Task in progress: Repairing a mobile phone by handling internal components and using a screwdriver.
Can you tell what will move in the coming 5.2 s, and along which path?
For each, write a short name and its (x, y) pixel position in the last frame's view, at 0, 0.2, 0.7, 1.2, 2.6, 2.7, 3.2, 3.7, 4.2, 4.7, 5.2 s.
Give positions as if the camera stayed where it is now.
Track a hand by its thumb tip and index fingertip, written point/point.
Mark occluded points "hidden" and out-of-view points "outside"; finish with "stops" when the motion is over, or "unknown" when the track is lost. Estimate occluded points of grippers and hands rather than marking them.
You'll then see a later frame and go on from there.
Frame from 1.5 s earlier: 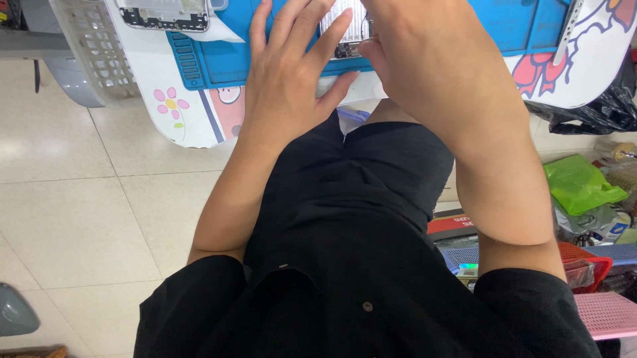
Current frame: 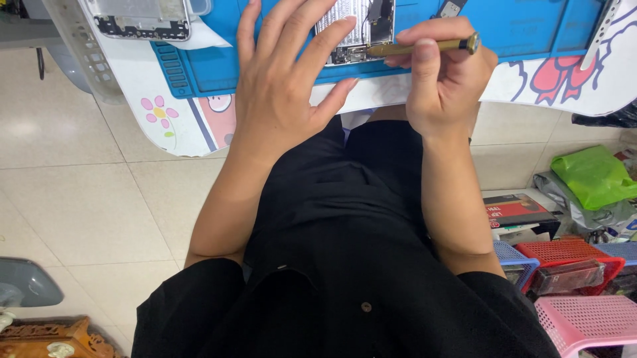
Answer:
gold precision screwdriver: (420, 47) (422, 48) (415, 53) (415, 55) (390, 55) (377, 51) (369, 57) (361, 62) (351, 69) (360, 66) (368, 63)
left hand: (343, 85)/(344, 29) (351, 82)/(346, 26) (349, 85)/(348, 39) (350, 85)/(344, 51) (349, 86)/(344, 57) (346, 88)/(339, 60) (342, 86)/(332, 63) (343, 88)/(336, 66) stops
right hand: (423, 37)/(410, 37) (426, 40)/(411, 37) (413, 45)/(405, 44) (413, 49)/(406, 46) (369, 63)/(378, 59) (359, 67)/(373, 58) (338, 72)/(355, 51) (350, 64)/(348, 23) (351, 77)/(331, 14) (343, 66)/(357, 34) (363, 69)/(357, 38)

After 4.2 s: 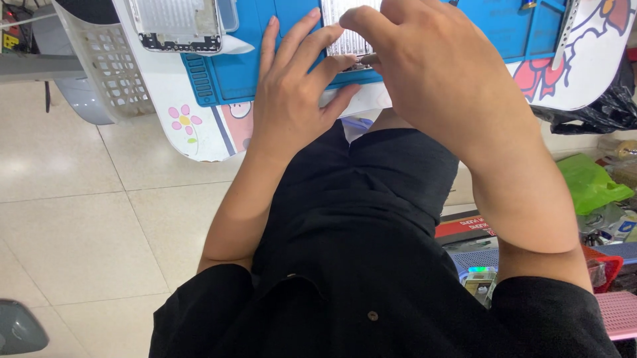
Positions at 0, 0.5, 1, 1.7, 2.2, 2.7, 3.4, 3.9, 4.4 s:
gold precision screwdriver: (370, 60) (376, 59) (381, 58) (433, 38) (414, 62) stops
left hand: (357, 87)/(351, 64) (357, 88)/(351, 64) (354, 89)/(349, 66) (354, 88)/(349, 51) (354, 84)/(350, 43) (356, 84)/(350, 43) (355, 86)/(350, 45) stops
right hand: (368, 68)/(356, 16) (359, 63)/(371, 36) (376, 64)/(372, 37) (421, 40)/(429, 25) (408, 54)/(406, 49) (405, 54)/(404, 50) (401, 59)/(399, 53) (405, 58)/(403, 52) (406, 58)/(404, 53)

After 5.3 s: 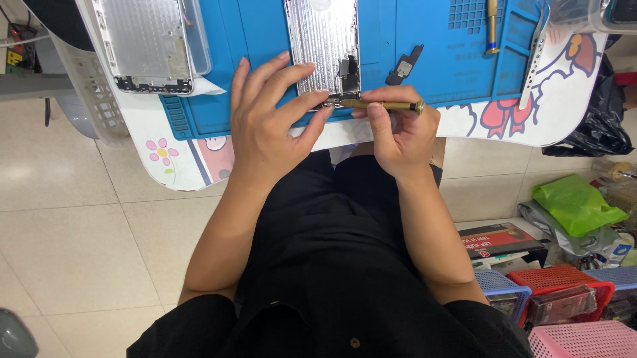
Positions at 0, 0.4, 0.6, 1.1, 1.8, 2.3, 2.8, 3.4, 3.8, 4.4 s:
gold precision screwdriver: (378, 104) (381, 106) (382, 104) (387, 104) (384, 107) (379, 107) (381, 110) (391, 108) (453, 81) (447, 65)
left hand: (329, 112)/(324, 100) (328, 112)/(322, 97) (327, 113)/(321, 101) (327, 114)/(322, 103) (334, 125)/(330, 103) (334, 125)/(329, 105) (334, 126)/(326, 104) (334, 125)/(326, 100) (336, 123)/(330, 97) (389, 113)/(386, 42)
right hand: (373, 100)/(371, 95) (375, 101)/(374, 95) (376, 100)/(374, 94) (380, 99)/(378, 95) (377, 101)/(376, 99) (372, 103)/(372, 99) (372, 104)/(372, 100) (386, 103)/(384, 101) (451, 75)/(451, 66) (441, 58)/(440, 54)

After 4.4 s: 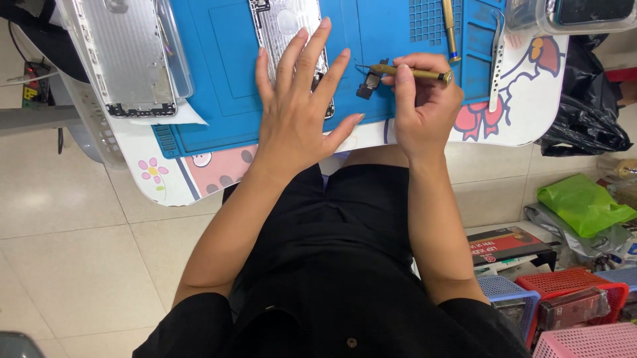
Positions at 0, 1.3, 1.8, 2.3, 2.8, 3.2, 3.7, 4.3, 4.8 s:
gold precision screwdriver: (408, 73) (417, 70) (407, 82) (391, 92) (396, 89) (393, 97) (390, 95) stops
left hand: (359, 120)/(347, 56) (365, 117)/(356, 59) (314, 120)/(299, 111) (299, 122)/(293, 121) (305, 120)/(299, 116) (304, 119)/(299, 116) (308, 116)/(298, 113) (306, 119)/(297, 112) (312, 126)/(303, 103)
right hand: (402, 66)/(401, 63) (414, 63)/(409, 60) (404, 76)/(402, 71) (387, 89)/(386, 84) (394, 84)/(392, 78) (390, 93)/(389, 85) (386, 93)/(387, 88) (385, 92)/(384, 87) (382, 94)/(382, 89)

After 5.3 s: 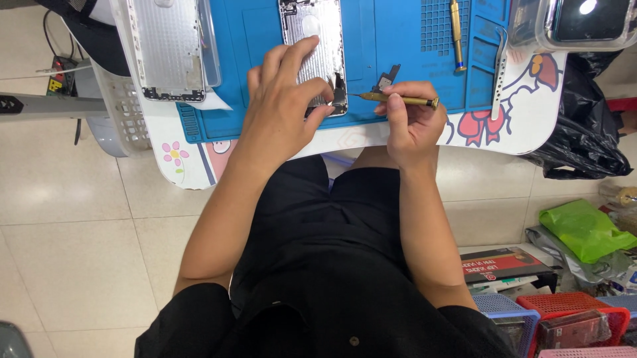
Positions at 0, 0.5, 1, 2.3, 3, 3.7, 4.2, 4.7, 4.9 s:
gold precision screwdriver: (398, 99) (418, 95) (435, 100) (415, 52) (405, 38) (403, 42) (408, 38) (387, 70) (390, 69)
tiny metal bracket: hidden hidden (363, 116) (370, 58) (365, 61) stops
left hand: (332, 116)/(325, 105) (333, 114)/(319, 106) (357, 110)/(349, 111) (343, 111)/(338, 106) (343, 114)/(338, 97) (341, 114)/(338, 94) (337, 109)/(340, 96) stops
right hand: (394, 95)/(394, 91) (421, 90)/(414, 87) (370, 120)/(409, 124) (381, 62)/(398, 71) (378, 66)/(399, 80) (381, 75)/(399, 86) (383, 71)/(397, 82) (376, 88)/(368, 87) (379, 87)/(367, 81)

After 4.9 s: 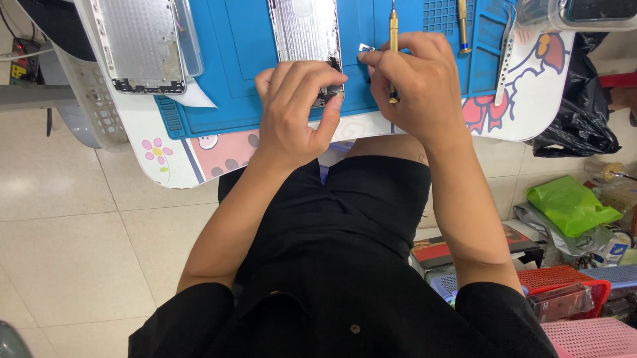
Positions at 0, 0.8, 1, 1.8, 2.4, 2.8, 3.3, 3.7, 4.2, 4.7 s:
gold precision screwdriver: (393, 52) (424, 38) (415, 39) (394, 12) (418, 7) (442, 6) (459, 7) (457, 9) stops
tiny metal bracket: (366, 48) (366, 48) (367, 49) (364, 54) (377, 44) (392, 44) (405, 35) stops
left hand: (339, 99)/(341, 82) (337, 98)/(339, 81) (340, 97)/(340, 82) (338, 100)/(339, 83) (334, 97)/(339, 82) (339, 91)/(341, 75) outside outside outside outside
right hand: (381, 72)/(369, 66) (403, 66)/(392, 61) (395, 69)/(393, 73) (377, 54)/(390, 46) (386, 41)/(414, 33) (404, 40)/(431, 32) (412, 38)/(440, 31) (410, 39)/(439, 35) stops

